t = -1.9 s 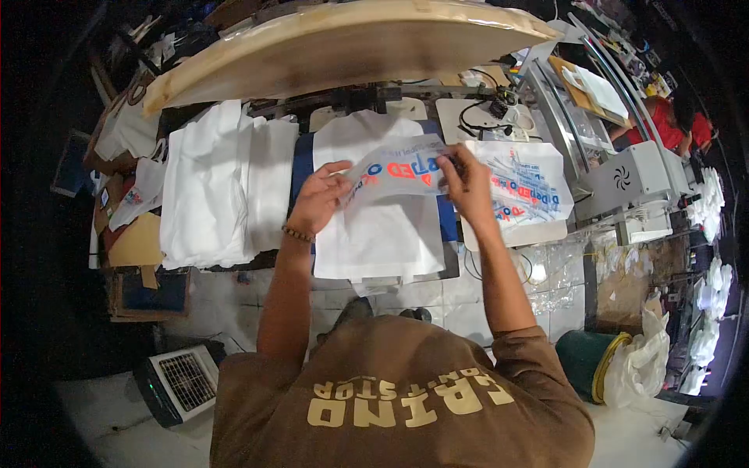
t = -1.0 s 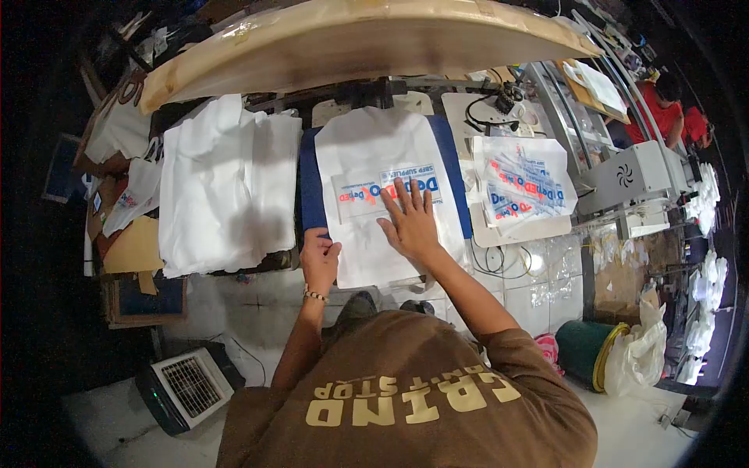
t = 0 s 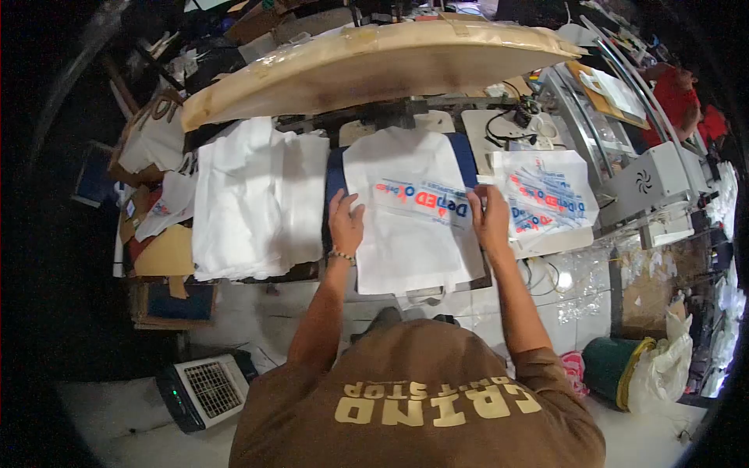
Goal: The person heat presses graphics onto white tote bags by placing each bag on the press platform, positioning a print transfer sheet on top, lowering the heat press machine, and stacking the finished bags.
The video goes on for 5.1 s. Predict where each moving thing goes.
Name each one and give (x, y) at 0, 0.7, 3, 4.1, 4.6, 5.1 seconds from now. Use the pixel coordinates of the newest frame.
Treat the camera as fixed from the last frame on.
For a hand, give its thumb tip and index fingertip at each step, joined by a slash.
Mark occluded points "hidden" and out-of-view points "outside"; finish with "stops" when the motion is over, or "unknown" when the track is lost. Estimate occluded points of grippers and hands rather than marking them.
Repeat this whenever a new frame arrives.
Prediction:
clear transfer sheet with red and blue logo: (421, 200) (545, 188) (551, 196) stops
heat press upper platen with lever handle: (380, 68) (380, 68) hidden (419, 217) (413, 218) hidden
left hand: (361, 206)/(354, 193) (379, 194)/(376, 182) unknown
right hand: (462, 199)/(474, 185) (570, 187)/(576, 181) unknown

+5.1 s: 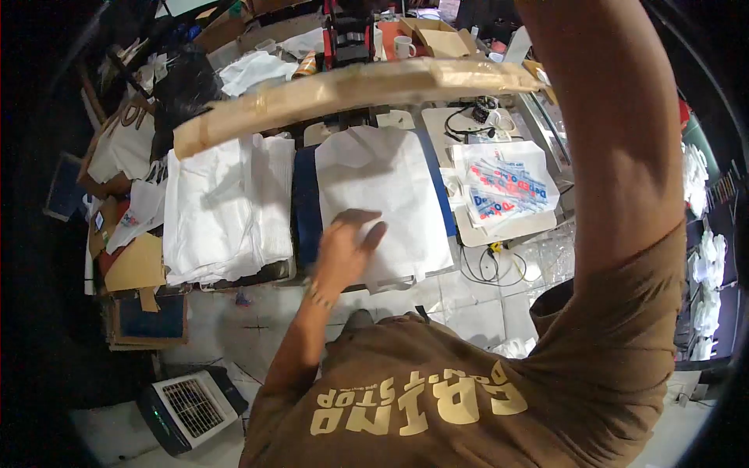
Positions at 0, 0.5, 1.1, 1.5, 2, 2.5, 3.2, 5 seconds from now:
clear transfer sheet with red and blue logo: (510, 185) (510, 185) (517, 187) (512, 188) (511, 188) (515, 185) (386, 193) (378, 195)

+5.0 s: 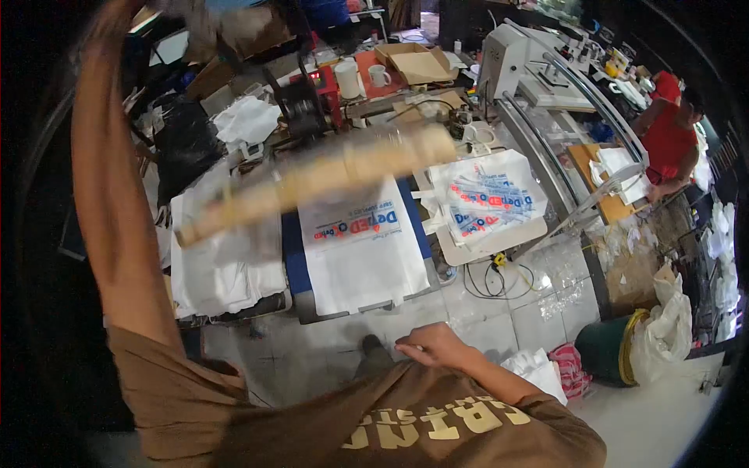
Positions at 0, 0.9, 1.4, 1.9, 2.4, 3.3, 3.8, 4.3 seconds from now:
heat press upper platen with lever handle: hidden (325, 241) (330, 246) (333, 247) (342, 240) (324, 218) (312, 166) (303, 120)

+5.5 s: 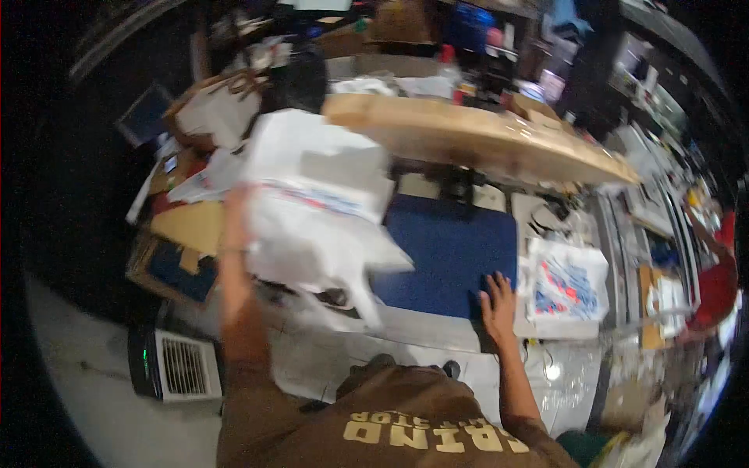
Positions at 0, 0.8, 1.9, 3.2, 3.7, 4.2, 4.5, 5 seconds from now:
white tote bag: (316, 211) hidden hidden (226, 187) stops
stack of printed transfer sheets: hidden hidden hidden (91, 330) (91, 330) (101, 324) (146, 330) (403, 312)
left hand: (253, 204)/(252, 181) (413, 238)/(410, 239) (543, 198)/(538, 194) (335, 210)/(326, 211) (225, 278)/(227, 273) (114, 339)/(103, 329) (125, 315)/(117, 305) (353, 331)/(356, 301)
right hand: (482, 291)/(490, 275) (561, 283)/(563, 280) (577, 244)/(578, 236) (419, 276)/(419, 272) (368, 285)/(371, 281) (323, 297)/(326, 292) (281, 315)/(283, 312) (353, 356)/(364, 321)

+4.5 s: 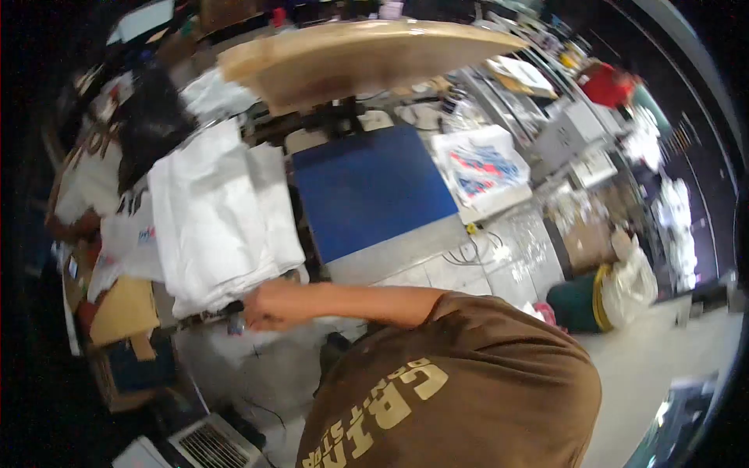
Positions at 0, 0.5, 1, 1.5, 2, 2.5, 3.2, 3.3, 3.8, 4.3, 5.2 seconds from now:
stack of printed transfer sheets: (165, 444) (378, 234) (533, 171) (522, 170) (508, 176) (515, 178) (519, 182) (519, 182) (520, 184) (526, 188) (460, 172)
left hand: (138, 449)/(125, 446) (338, 291)/(321, 261) (510, 193)/(514, 174) (510, 163)/(504, 164) (494, 181)/(489, 174) (502, 177)/(500, 171) (508, 180)/(508, 171) (508, 180)/(508, 172) (513, 183)/(510, 177) (521, 182)/(519, 175) (458, 161)/(460, 165)
right hand: (259, 328)/(258, 323) (356, 313)/(340, 276) (512, 193)/(498, 188) (519, 184)/(506, 179) (505, 191)/(493, 189) (508, 189)/(500, 187) (515, 191)/(505, 188) (516, 190)/(506, 187) (514, 193)/(507, 188) (525, 197)/(515, 192) (503, 283)/(503, 282)

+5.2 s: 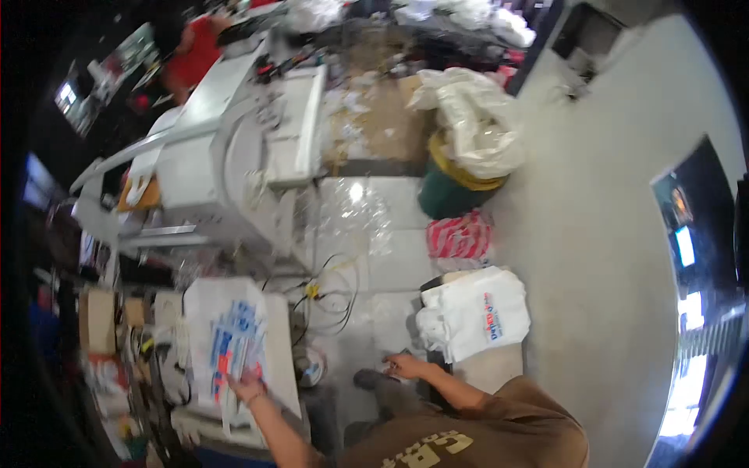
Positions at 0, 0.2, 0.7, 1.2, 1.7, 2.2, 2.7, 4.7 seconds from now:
stack of printed transfer sheets: (238, 369) (231, 356) (223, 378) stops
left hand: (225, 370)/(230, 361) (234, 370)/(238, 364) outside outside unknown
right hand: (385, 370)/(383, 358) (377, 370)/(373, 359) (301, 398)/(298, 391) outside unknown

